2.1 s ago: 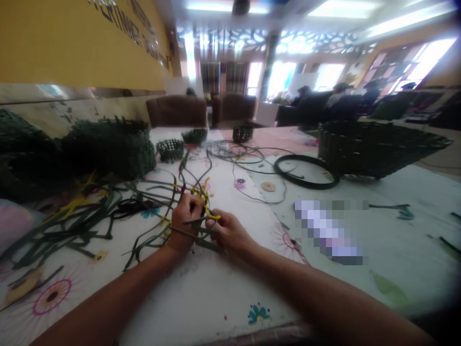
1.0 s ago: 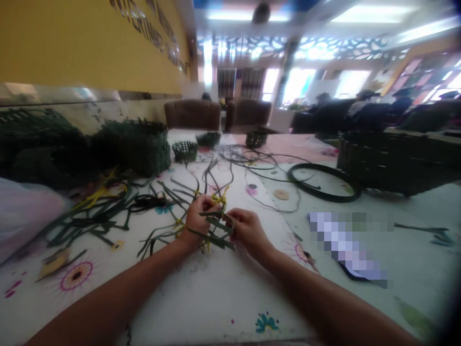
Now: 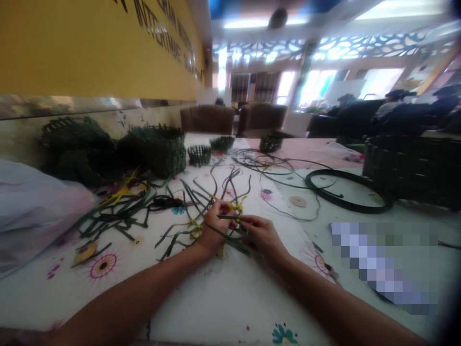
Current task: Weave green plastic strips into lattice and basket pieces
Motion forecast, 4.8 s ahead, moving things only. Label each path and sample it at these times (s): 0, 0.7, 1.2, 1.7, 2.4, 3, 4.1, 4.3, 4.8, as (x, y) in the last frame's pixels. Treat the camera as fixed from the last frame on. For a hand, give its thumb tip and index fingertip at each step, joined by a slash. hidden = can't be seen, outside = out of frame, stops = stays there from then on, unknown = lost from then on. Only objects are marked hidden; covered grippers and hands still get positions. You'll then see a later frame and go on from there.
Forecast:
green strip lattice with yellow ties: (215, 214) (215, 217) (213, 219) (217, 215) (217, 217) (222, 215) stops
right hand: (237, 220)/(235, 220) (236, 224)/(233, 219) (235, 229)/(231, 229) (242, 224)/(244, 226) (240, 222)/(237, 223) (242, 219)/(243, 223) (247, 219)/(244, 224) (245, 217)/(249, 225) (246, 222)/(245, 214)

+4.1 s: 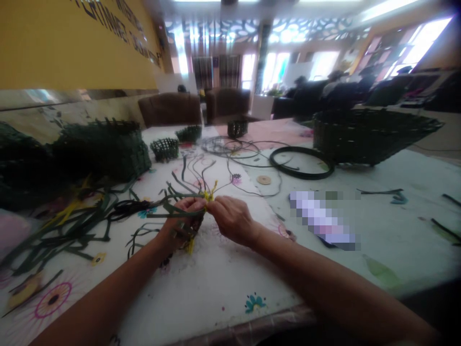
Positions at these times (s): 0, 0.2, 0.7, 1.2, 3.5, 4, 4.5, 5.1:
green strip lattice with yellow ties: (189, 210) (189, 211) (185, 209) (188, 211) (174, 223) (173, 226) stops
left hand: (206, 200)/(202, 208) (207, 203)/(202, 211) (199, 197)/(199, 205) (206, 201)/(203, 212) (171, 246)/(183, 246) (179, 236)/(181, 216) (178, 235)/(180, 218) (180, 234)/(174, 223)
right hand: (211, 209)/(210, 214) (209, 207)/(215, 214) (209, 212)/(207, 204) (211, 211)/(202, 209) (202, 247)/(192, 254) (195, 251)/(184, 256) stops

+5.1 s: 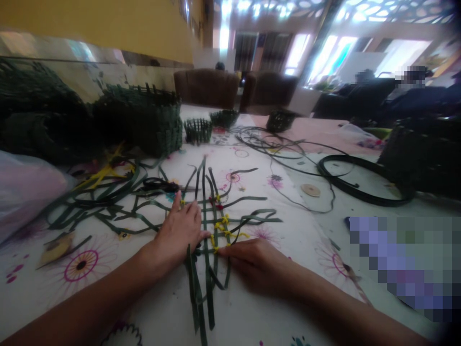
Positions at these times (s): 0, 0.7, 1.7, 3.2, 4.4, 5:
green strip lattice with yellow ties: (203, 220) (204, 219) (204, 221) (200, 222) (237, 191) (230, 194)
left hand: (209, 230)/(202, 214) (206, 228)/(205, 209) (208, 228)/(218, 207) (199, 216)/(208, 211) (101, 170)/(106, 168) (127, 174)/(132, 172)
right hand: (229, 259)/(217, 262) (230, 260)/(219, 265) (230, 258)/(218, 263) (234, 256)/(219, 253) (258, 213)/(256, 216) (251, 219)/(246, 225)

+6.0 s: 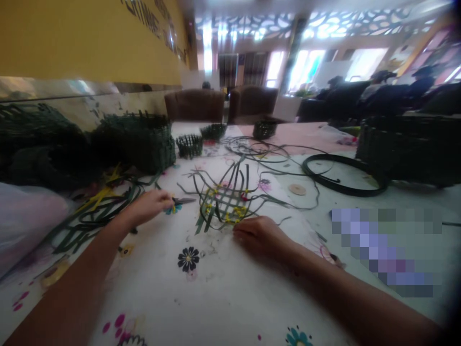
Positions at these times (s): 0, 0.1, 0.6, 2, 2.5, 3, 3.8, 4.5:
short yellow tie: (174, 208) (182, 219) hidden hidden hidden hidden hidden hidden
left hand: (174, 201)/(169, 205) (183, 214)/(176, 223) (230, 242)/(225, 256) unknown
right hand: (237, 232)/(240, 240) (237, 231)/(241, 241) (229, 249)/(232, 253) (249, 211)/(251, 221) (255, 233)/(246, 235) (249, 229)/(242, 232) (239, 228)/(235, 232) (233, 228)/(229, 231)

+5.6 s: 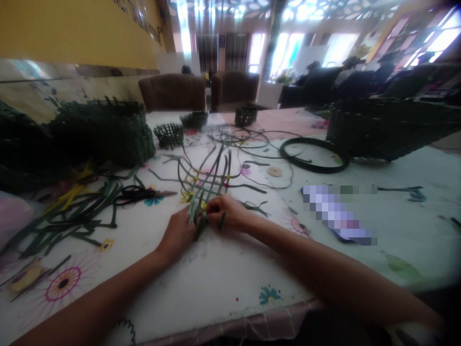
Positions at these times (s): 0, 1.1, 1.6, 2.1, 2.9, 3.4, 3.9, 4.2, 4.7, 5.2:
right hand: (210, 219)/(208, 219) (212, 215)/(211, 217) (220, 214)/(217, 211) (219, 218)/(216, 214) (218, 211)/(219, 215) (217, 214)/(217, 215) (218, 209)/(218, 214) (217, 209)/(218, 214) (217, 214)/(218, 217) (214, 208)/(215, 213)

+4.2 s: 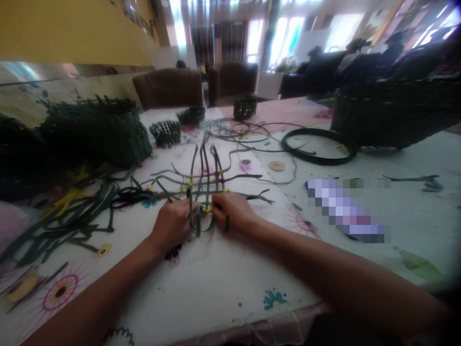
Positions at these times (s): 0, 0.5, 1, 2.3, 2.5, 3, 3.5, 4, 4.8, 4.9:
green strip lattice with yellow ties: (204, 192) (205, 192) (203, 190) (197, 188) (193, 183) (197, 186) stops
left hand: (198, 211)/(201, 210) (199, 210)/(198, 214) (197, 205)/(197, 211) (196, 204)/(197, 203) (190, 195)/(190, 195) (200, 200)/(197, 201) (201, 202)/(197, 204) (201, 202)/(199, 206) (200, 203)/(200, 199) (200, 202)/(200, 199)
right hand: (217, 209)/(218, 213) (217, 214)/(218, 217) (213, 208)/(215, 213) (208, 206)/(213, 214) (202, 215)/(209, 223) (205, 194)/(208, 216) (203, 197)/(207, 217) (202, 201)/(208, 215) (201, 204)/(209, 212) (200, 206)/(206, 210)

